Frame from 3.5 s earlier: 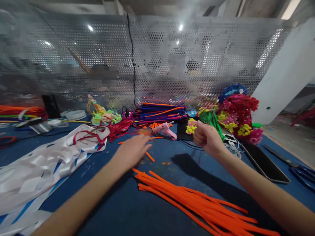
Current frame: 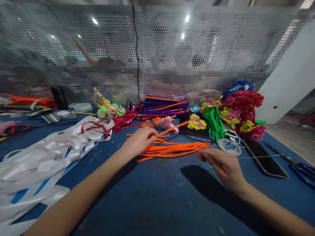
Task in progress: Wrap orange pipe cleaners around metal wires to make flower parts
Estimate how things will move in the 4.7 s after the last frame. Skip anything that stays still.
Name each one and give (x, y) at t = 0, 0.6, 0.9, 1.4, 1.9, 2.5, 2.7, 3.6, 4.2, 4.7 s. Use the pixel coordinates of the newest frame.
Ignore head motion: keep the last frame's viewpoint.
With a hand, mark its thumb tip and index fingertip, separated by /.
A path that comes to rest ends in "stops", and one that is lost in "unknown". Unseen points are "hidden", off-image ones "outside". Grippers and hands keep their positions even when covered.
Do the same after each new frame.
orange pipe cleaner: (160, 134) (219, 153) (219, 149) (203, 156) (200, 162) (195, 164) (199, 173) (205, 157) (201, 168) (207, 156)
thin metal wire: (221, 162) (227, 160) (230, 161) (209, 157) (201, 163) (198, 171) (197, 174) (210, 158) (211, 156) (213, 154)
left hand: (156, 138)/(159, 139) (199, 156)/(200, 158) (204, 154)/(200, 151) (200, 164)/(199, 165) (196, 167)/(194, 170) (193, 165)/(193, 168) (195, 175)/(194, 176) (206, 160)/(205, 164) (200, 166)/(197, 167) (206, 163)/(203, 167)
right hand: (202, 159)/(196, 160) (209, 156)/(204, 151) (207, 156)/(201, 151) (200, 158)/(200, 164) (198, 164)/(196, 166) (201, 172)/(196, 171) (207, 175)/(196, 169) (210, 160)/(207, 160) (205, 171)/(204, 173) (213, 158)/(210, 158)

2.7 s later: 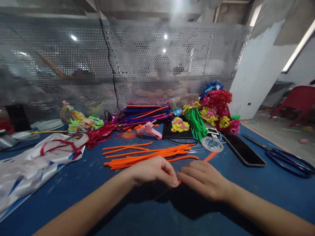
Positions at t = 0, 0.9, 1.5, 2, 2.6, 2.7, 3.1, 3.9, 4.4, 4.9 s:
orange pipe cleaner: (180, 181) (185, 161) (182, 175) (187, 160) (184, 164) (184, 167) (180, 177) (189, 164) (179, 181) (182, 172)
thin metal wire: (177, 184) (189, 162) (191, 159) (192, 157) (184, 164) (184, 167) (181, 179) (188, 163) (179, 183) (182, 177)
left hand: (176, 185)/(175, 186) (185, 165)/(186, 170) (180, 173)/(178, 175) (186, 168)/(184, 174) (184, 167)/(184, 168) (181, 172)/(184, 171) (180, 174)/(180, 182) (189, 169)/(189, 175) (178, 178)/(176, 182) (179, 173)/(177, 176)
right hand: (186, 182)/(176, 177) (190, 164)/(187, 165) (186, 178)/(186, 181) (193, 161)/(190, 161) (190, 166)/(185, 167) (188, 169)/(184, 171) (187, 179)/(184, 180) (194, 167)/(190, 167) (185, 179)/(181, 183) (188, 174)/(186, 177)

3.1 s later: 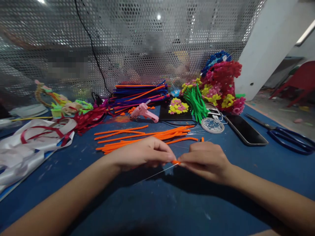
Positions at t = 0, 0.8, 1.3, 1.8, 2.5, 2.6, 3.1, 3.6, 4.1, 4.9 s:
orange pipe cleaner: (176, 162) (186, 148) (175, 165) (179, 155) (183, 152) (183, 153) (177, 161) (185, 147) (181, 151) (177, 158)
thin metal wire: (177, 164) (185, 147) (174, 167) (178, 161) (184, 152) (182, 153) (185, 150) (188, 147) (180, 151) (177, 159)
left hand: (176, 159)/(176, 166) (186, 153)/(186, 160) (173, 163)/(171, 167) (175, 157)/(173, 160) (183, 151)/(182, 157) (180, 156)/(180, 158) (174, 160)/(171, 163) (185, 151)/(184, 158) (179, 153)/(180, 155) (178, 158)/(171, 155)
right hand: (184, 164)/(180, 165) (192, 151)/(187, 151) (182, 163)/(177, 167) (185, 158)/(183, 161) (189, 154)/(184, 154) (187, 157)/(183, 158) (182, 161)/(180, 163) (194, 150)/(189, 150) (186, 155)/(182, 157) (182, 159)/(178, 160)

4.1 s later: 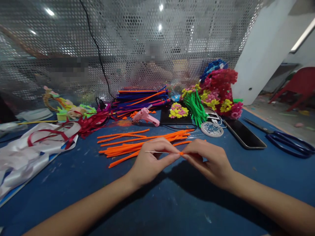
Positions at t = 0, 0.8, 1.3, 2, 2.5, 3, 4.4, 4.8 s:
orange pipe cleaner: (182, 153) (178, 160) (171, 149) (173, 153) stops
thin metal wire: (181, 153) (178, 161) (171, 150) (173, 152) stops
left hand: (180, 155)/(181, 157) (179, 160)/(172, 157) (171, 151)/(171, 152) (171, 154)/(174, 154) (173, 155)/(172, 155) (171, 147)/(176, 149) (173, 154)/(171, 156) (173, 153)/(174, 152)
right hand: (186, 157)/(183, 158) (183, 161)/(179, 162) (176, 151)/(173, 151) (178, 152)/(175, 153) stops

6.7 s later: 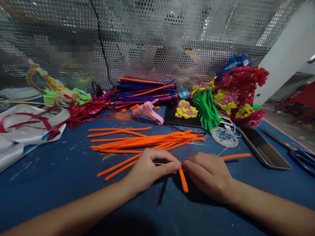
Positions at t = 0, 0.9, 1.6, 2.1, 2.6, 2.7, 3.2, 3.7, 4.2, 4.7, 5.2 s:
orange pipe cleaner: (181, 170) (181, 166) (181, 161) (181, 162) (179, 163) (178, 166) (180, 165) (181, 165) (180, 165) (178, 167) (181, 166)
left hand: (181, 166)/(181, 168) (183, 169)/(186, 173) (181, 164)/(174, 156) (177, 164)/(185, 160) (177, 166)/(191, 165) (176, 163)/(189, 167) (180, 169)/(182, 166) (180, 165)/(186, 164) (180, 164)/(173, 153) (179, 167)/(182, 172) (181, 168)/(174, 171)
right hand: (187, 169)/(183, 168) (189, 168)/(186, 169) (188, 165)/(184, 165) (188, 164)/(184, 164) (189, 162)/(185, 162) (189, 163)/(185, 163) (187, 168)/(185, 168) (187, 168)/(185, 167) (185, 167)/(183, 166) (187, 167)/(184, 167) (187, 167)/(186, 169)

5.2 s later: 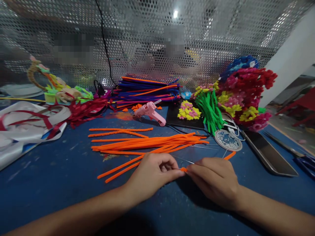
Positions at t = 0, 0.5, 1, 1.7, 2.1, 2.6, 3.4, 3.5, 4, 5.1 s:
left hand: (184, 173)/(177, 175) (183, 170)/(181, 162) (182, 170)/(186, 169) (185, 170)/(180, 172) (181, 165)/(184, 160) (180, 166)/(184, 165) (182, 166)/(182, 170) (181, 165)/(183, 167) (182, 164)/(178, 156) (184, 168)/(181, 172)

